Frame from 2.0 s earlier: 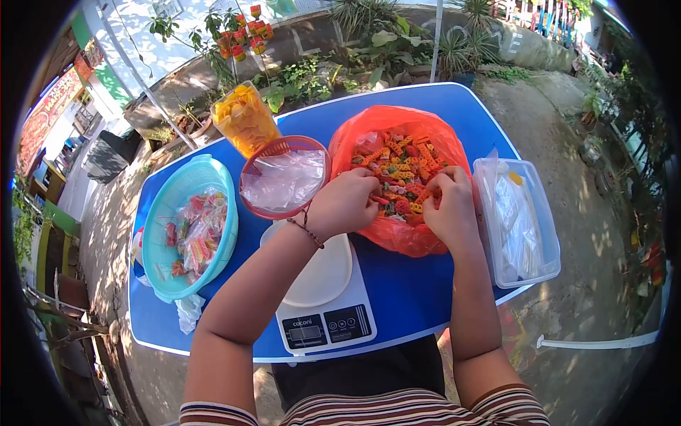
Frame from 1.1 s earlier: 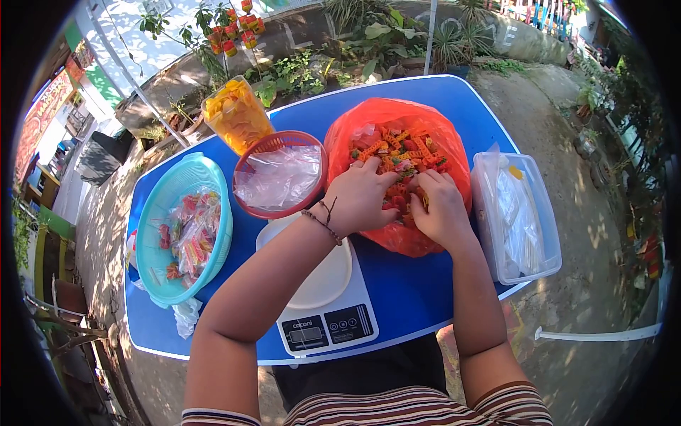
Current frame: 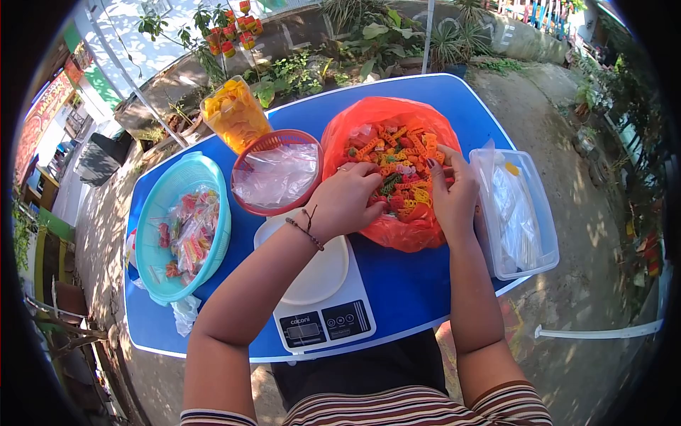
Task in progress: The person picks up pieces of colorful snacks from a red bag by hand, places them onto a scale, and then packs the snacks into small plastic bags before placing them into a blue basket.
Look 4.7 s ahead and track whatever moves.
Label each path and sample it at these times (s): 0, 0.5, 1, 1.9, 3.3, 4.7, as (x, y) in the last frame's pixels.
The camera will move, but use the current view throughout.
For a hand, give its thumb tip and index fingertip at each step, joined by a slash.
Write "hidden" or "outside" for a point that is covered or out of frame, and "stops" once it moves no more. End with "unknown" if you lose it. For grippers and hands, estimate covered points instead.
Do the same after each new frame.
green spiral snack: hidden hidden (389, 140) (392, 150) (344, 172) (280, 255)
green spiral snack: hidden hidden hidden hidden (348, 183) (272, 255)
orange spiral snack: hidden hidden hidden hidden (394, 187) (312, 249)
orange spiral snack: hidden hidden hidden hidden (396, 191) (283, 273)
left hand: (382, 205)/(377, 188) (388, 189)/(382, 176) (387, 155)/(389, 155) (383, 163)/(378, 161) (341, 187)/(349, 184) (271, 265)/(278, 242)
right hand: (431, 169)/(436, 149) (416, 186)/(409, 168) (421, 185)/(414, 170) (419, 191)/(411, 180) (396, 193)/(391, 178) (321, 256)/(302, 241)

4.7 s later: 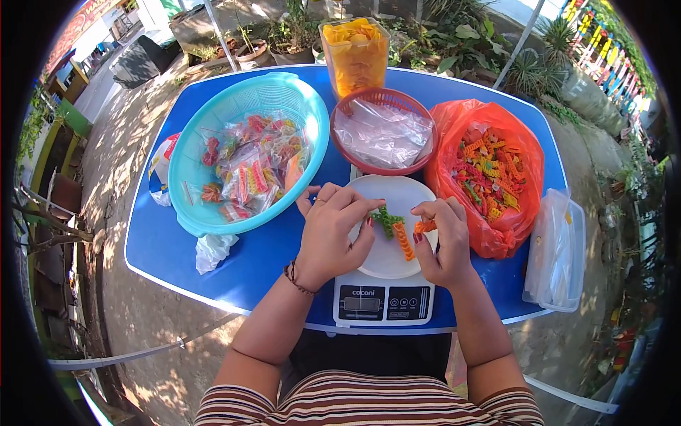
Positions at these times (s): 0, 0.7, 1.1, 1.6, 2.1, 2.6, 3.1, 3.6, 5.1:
green spiral snack: (385, 220) (380, 221) (380, 221) (380, 221) (380, 221) (380, 221) (380, 221) (380, 221) (402, 205)
orange spiral snack: (425, 226) (415, 236) stops
small clear zip bag: hidden hidden hidden hidden hidden (362, 198) (363, 201) (382, 225) (355, 199)
left hand: (364, 227)/(381, 206) (362, 218)/(377, 197) (364, 214)/(375, 195) (369, 213)/(378, 193) (362, 204)/(368, 183) (338, 191)/(363, 187) (349, 193)/(358, 178) (369, 229)/(378, 219) (350, 196)/(361, 191)
right hand: (423, 235)/(415, 214) (441, 223)/(449, 204) (434, 225)/(436, 204) (430, 224)/(428, 206) (397, 214)/(392, 186) (390, 213)/(379, 176) (393, 245)/(385, 238) (404, 245)/(390, 238) (400, 216)/(407, 200)

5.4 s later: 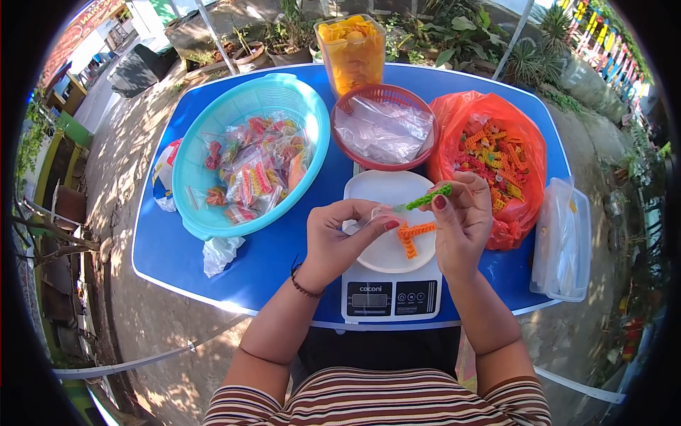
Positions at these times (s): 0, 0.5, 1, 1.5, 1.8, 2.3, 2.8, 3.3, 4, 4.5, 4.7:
green spiral snack: (428, 198) (418, 206) (393, 216) (371, 225) (372, 228) (374, 232) (376, 237) (358, 228) (356, 231) (375, 233) (382, 234)
green spiral snack: hidden hidden hidden (392, 209) (406, 189) (406, 213) (382, 233) (370, 227) (369, 229) (382, 232) (387, 233)
orange spiral snack: (421, 229) (421, 229) (421, 229) (421, 229) (421, 229) (421, 229) (421, 229) (418, 231) (416, 189) (405, 208) (408, 210)
small clear zip bag: (375, 217) (377, 219) (378, 221) (358, 203) (368, 213) (379, 222) (379, 225) (366, 210) (364, 211) (382, 222) (384, 223)
left hand: (388, 226)/(383, 213) (394, 229)/(389, 213) (394, 230)/(393, 209) (354, 194)/(363, 188) (379, 217)/(375, 200) (390, 232)/(394, 212) (381, 215)/(389, 206) (353, 190)/(373, 194) (362, 199)/(372, 194) (391, 226)/(390, 207) (386, 222)/(391, 212)
right hand: (434, 202)/(452, 179) (428, 210)/(444, 197) (405, 227)/(399, 212) (410, 215)/(405, 200) (427, 198)/(429, 192) (425, 210)/(427, 203) (401, 236)/(399, 221) (421, 236)/(404, 221) (436, 194)/(438, 182) (418, 209)/(422, 194) (412, 216)/(419, 206)

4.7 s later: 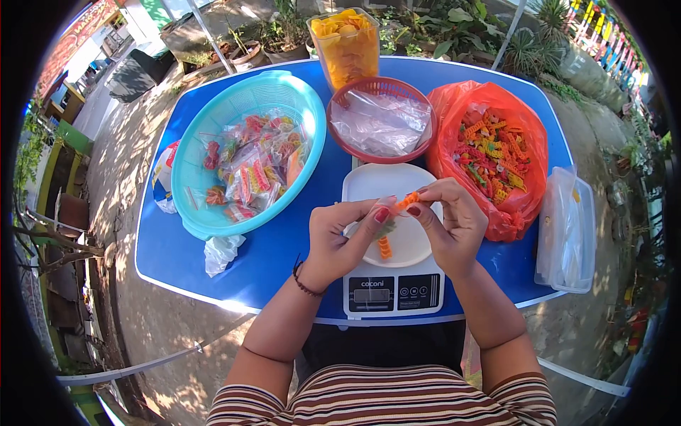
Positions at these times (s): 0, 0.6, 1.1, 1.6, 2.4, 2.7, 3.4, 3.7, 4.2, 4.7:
green spiral snack: (381, 228) (355, 218) (358, 222) (364, 227) (375, 235) (371, 235) (395, 220) (403, 229) (403, 253) (398, 239)
green spiral snack: (386, 227) (364, 218) (366, 220) (372, 226) (381, 235) (376, 236) (400, 219) (408, 229) (408, 254) (403, 239)
orange spiral snack: (405, 202) (358, 203) hidden hidden (384, 220) (386, 222) (389, 227) (390, 229) (392, 251) (389, 223)
orange spiral snack: (384, 246) (384, 246) (409, 190) (401, 203) (391, 218) (389, 221) (384, 229) (383, 231) (386, 253) (387, 223)
small clear zip bag: (383, 216) (362, 203) (367, 207) (375, 214) (382, 219) (382, 218) (395, 212) (395, 223) (396, 239) (395, 228)
left hand: (384, 215)/(390, 205) (350, 188)/(364, 184) (362, 194)/(367, 183) (385, 218)/(384, 192) (377, 206)/(388, 195) (375, 206)/(389, 196) (378, 214)/(382, 197) (383, 214)/(385, 203) (392, 224)/(390, 220) (387, 224)/(385, 215)
right hand: (411, 208)/(418, 198) (401, 215)/(396, 189) (414, 197)/(420, 187) (415, 208)/(424, 199) (402, 222)/(406, 209) (396, 227)/(392, 214) (412, 211)/(415, 206) (417, 214)/(418, 210) (411, 226)/(416, 224) (409, 223)/(413, 219)

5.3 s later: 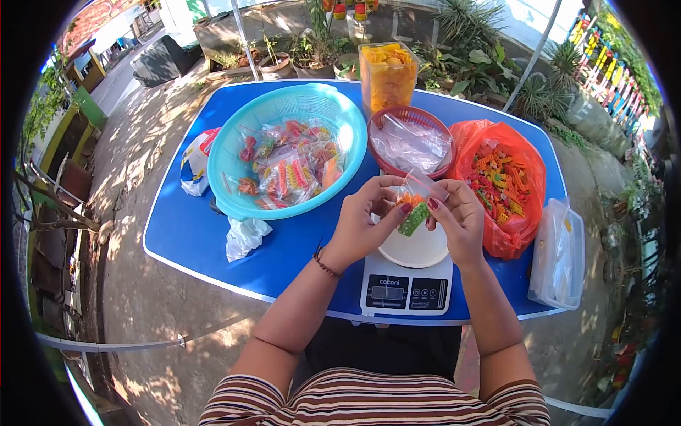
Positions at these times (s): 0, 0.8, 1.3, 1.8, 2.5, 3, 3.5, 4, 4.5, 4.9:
green spiral snack: (411, 218) (335, 191) (290, 175) stops
green spiral snack: (417, 219) (340, 192) (294, 176) stops
orange spiral snack: (410, 201) (328, 184) (281, 175) (281, 175) (281, 175) (281, 175) (281, 175) hidden hidden hidden
orange spiral snack: (415, 199) (327, 183) (277, 176) (277, 176) (277, 176) (277, 176) (277, 176) hidden hidden hidden
small clear zip bag: (417, 200) (296, 179) (285, 173) stops
left hand: (404, 212)/(401, 183) (271, 184)/(273, 173) (325, 215)/(330, 192) (454, 222)/(464, 203) (490, 251)/(499, 235) (482, 230)/(492, 227) (485, 232)/(495, 227) (497, 175)/(496, 166) (507, 161)/(513, 154) (505, 166)/(507, 160)
right hand: (433, 198)/(432, 188) (304, 177)/(296, 171) (341, 196)/(335, 181) (488, 190)/(488, 182) (522, 225)/(521, 219) (522, 238)/(521, 230) (514, 197)/(517, 184) (512, 182)/(531, 169) (508, 197)/(518, 177) (525, 193)/(532, 179)

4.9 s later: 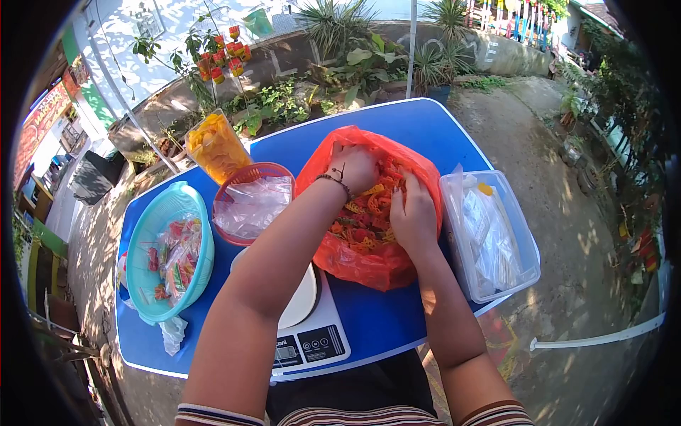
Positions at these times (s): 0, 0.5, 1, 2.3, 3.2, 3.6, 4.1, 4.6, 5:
yellow snack stick: hidden hidden hidden (375, 175) (336, 221) (328, 228) (317, 230) (254, 285) (263, 276)
pale spiral snack: hidden hidden hidden (344, 203) (318, 210) (310, 217) (302, 229) (250, 266) (251, 266)
orange ridged snack: hidden hidden hidden hidden hidden hidden hidden (260, 279) (277, 286)
left hand: (373, 169)/(376, 159) (386, 169)/(392, 161) (369, 175)/(379, 169) (343, 187)/(343, 172) (328, 206)/(333, 193) (320, 215)/(325, 201) (307, 226)/(312, 210) (258, 272)/(258, 255) (265, 270)/(259, 247)
right hand: (396, 191)/(402, 168) (401, 191)/(414, 162) (401, 195)/(405, 168) (393, 189)/(394, 182) (373, 230)/(377, 224) (383, 211)/(383, 202) (352, 217)/(354, 209) (261, 260)/(263, 255) (274, 266)/(271, 259)

